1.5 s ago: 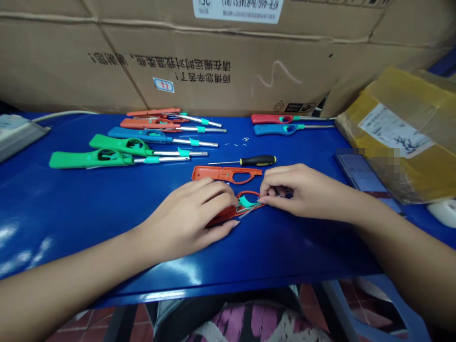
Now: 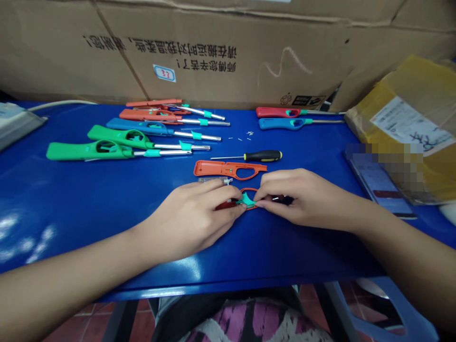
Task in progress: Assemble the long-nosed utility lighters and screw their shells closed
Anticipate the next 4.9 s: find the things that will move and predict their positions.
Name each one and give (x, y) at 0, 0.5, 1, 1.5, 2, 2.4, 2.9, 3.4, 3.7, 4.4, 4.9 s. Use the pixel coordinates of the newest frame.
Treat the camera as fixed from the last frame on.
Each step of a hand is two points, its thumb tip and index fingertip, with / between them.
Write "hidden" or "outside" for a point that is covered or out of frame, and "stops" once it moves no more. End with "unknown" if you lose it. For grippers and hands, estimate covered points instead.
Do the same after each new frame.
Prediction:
orange lighter body with teal trigger: (242, 201) (245, 203) (248, 206) (252, 201) (246, 201) (244, 199) (239, 200) (240, 200) (243, 201) (245, 198) (240, 196)
clear lighter fuel tank: (224, 181) (224, 181) (224, 181) (224, 181) (224, 181) (224, 181) (213, 181) (214, 181) (238, 190) (233, 187) (231, 184)
metal lighter nozzle with teal collar: (279, 199) (288, 200) (305, 196) (323, 191) (342, 186) (339, 186) (330, 183) (329, 185) (329, 185) (336, 190) (340, 192)
left hand: (239, 217)/(247, 210) (230, 225)/(241, 215) (236, 224)/(251, 215) (233, 217)/(255, 207) (241, 213)/(253, 197) (239, 213)/(252, 190) (211, 181)/(211, 179) (214, 184)/(211, 181) (234, 197)/(239, 197) (237, 200)/(247, 162) (228, 196)/(243, 168)
right hand: (260, 204)/(261, 210) (264, 203)/(267, 209) (256, 202)/(264, 205) (256, 198)/(273, 200) (255, 193)/(269, 198) (254, 188)/(262, 190) (256, 204)/(254, 205) (253, 206)/(254, 204) (252, 207)/(253, 204) (252, 202)/(254, 201) (253, 193)/(255, 196)

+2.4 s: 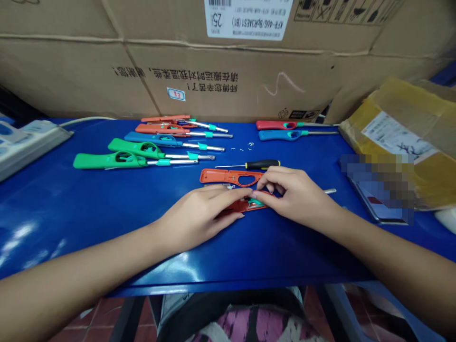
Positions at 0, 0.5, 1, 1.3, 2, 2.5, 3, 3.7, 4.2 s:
clear lighter fuel tank: (219, 186) (218, 187) (218, 187) (239, 194) (236, 191) (234, 189) (235, 195) (239, 200) (238, 200)
metal lighter nozzle with teal collar: (328, 191) (320, 188) (318, 190) (319, 190) (325, 194) (328, 196) (331, 199) (327, 197) (324, 195)
left hand: (241, 216)/(252, 195) (216, 187)/(216, 185) (219, 190)/(216, 187) (236, 200)/(241, 200) (239, 202)/(247, 170) (232, 200)/(244, 176) (228, 200)/(250, 189) (228, 205)/(251, 196) (232, 206)/(247, 197)
right hand: (254, 193)/(262, 195) (256, 208)/(254, 209) (254, 209)/(255, 208) (253, 211)/(253, 208) (252, 206)/(254, 205) (253, 198)/(255, 201) (253, 197)/(251, 200) stops

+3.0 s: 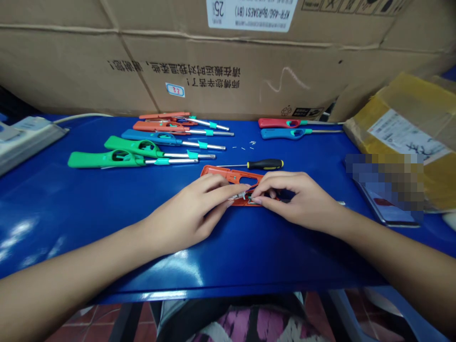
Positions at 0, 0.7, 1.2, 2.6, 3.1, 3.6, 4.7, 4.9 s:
metal lighter nozzle with teal collar: (341, 202) (335, 200) (333, 198) (332, 196) (337, 198) (334, 197) stops
left hand: (229, 202)/(254, 191) (230, 207)/(254, 197) (234, 208)/(250, 199) (240, 211)/(251, 202) (237, 209)/(248, 200) (235, 201)/(246, 200) (238, 205)/(246, 201) (240, 206)/(248, 202)

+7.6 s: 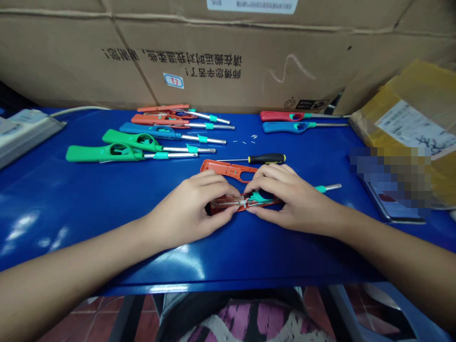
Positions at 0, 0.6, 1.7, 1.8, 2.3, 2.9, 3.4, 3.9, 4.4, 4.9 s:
orange lighter body with teal trigger: (247, 202) (248, 202) (247, 202) (247, 202) (248, 201) (247, 201) (248, 201) (247, 201) (247, 200) (238, 198)
metal lighter nozzle with teal collar: (325, 188) (328, 187) (335, 192) (335, 192) (338, 194) (340, 197) (340, 197) (343, 199) (337, 197) (291, 200)
left hand: (236, 207)/(244, 201) (236, 207)/(240, 205) (230, 204)/(234, 200) (228, 201)/(234, 200) (225, 193)/(232, 191) (230, 210)/(237, 205) (234, 210)/(238, 205) (230, 206)/(235, 206) (235, 205)/(239, 204) (223, 203)/(228, 199)
right hand: (251, 208)/(248, 199) (254, 202)/(249, 191) (252, 209)/(250, 198) (252, 210)/(250, 197) (252, 212)/(252, 197) (252, 211)/(252, 198) (252, 210)/(252, 198) (252, 212)/(251, 198) (250, 211)/(248, 198) (281, 197)/(290, 193)

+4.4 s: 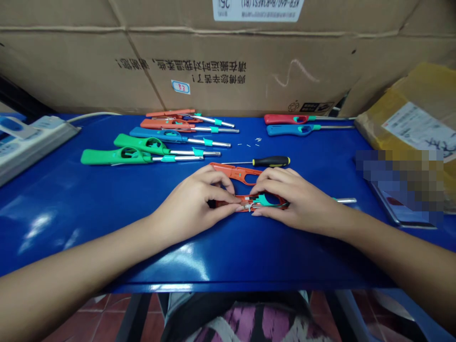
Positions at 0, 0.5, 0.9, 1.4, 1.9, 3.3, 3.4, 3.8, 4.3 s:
orange lighter body with teal trigger: (252, 202) (244, 200) (243, 200) (243, 199) (243, 199) (243, 206) stops
orange lighter shell cover: (240, 174) (240, 174) (240, 174) (241, 175) (248, 170) (241, 198) stops
clear lighter fuel tank: (243, 206) (231, 203) (231, 201) (223, 201) (223, 201) hidden hidden hidden hidden
metal lighter nozzle with teal collar: (343, 200) (296, 203) (282, 203) (294, 203) (294, 203) (343, 200) (342, 199) hidden hidden
left hand: (241, 207)/(245, 206) (229, 205)/(234, 201) (231, 204)/(235, 202) (221, 175)/(222, 163) (218, 169)/(219, 172) (222, 210)/(229, 199) (224, 211)/(230, 200) (227, 213)/(232, 201) (224, 214)/(231, 198)
right hand: (255, 213)/(253, 200) (286, 200)/(295, 196) (277, 201)/(287, 193) (275, 179)/(275, 177) (279, 179)/(279, 170) (259, 208)/(253, 194) (260, 207)/(253, 194) (261, 209)/(256, 196) (262, 210)/(257, 197)

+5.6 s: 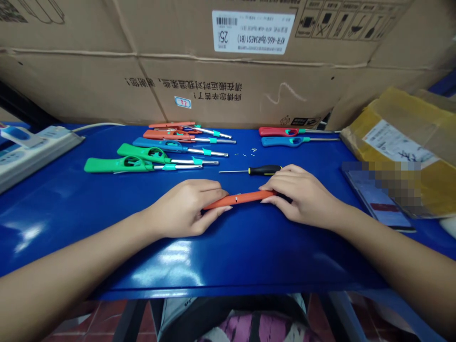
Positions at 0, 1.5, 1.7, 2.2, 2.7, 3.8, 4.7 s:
orange lighter body with teal trigger: (241, 200) (243, 209) (242, 212) (238, 192) (240, 198) (243, 200) (240, 199)
orange lighter shell cover: (241, 197) (242, 204) (241, 207) (238, 188) (240, 193) (243, 196) (240, 194)
left hand: (229, 209)/(230, 207) (245, 220)/(249, 205) (246, 223)/(247, 208) (226, 201)/(225, 195) (226, 206)/(227, 197) (233, 207)/(239, 200) (236, 203)/(238, 196)
right hand: (264, 198)/(262, 194) (257, 209)/(253, 205) (252, 213)/(253, 209) (267, 194)/(266, 192) (264, 197)/(267, 195) (260, 200)/(253, 192) (258, 202)/(250, 191)

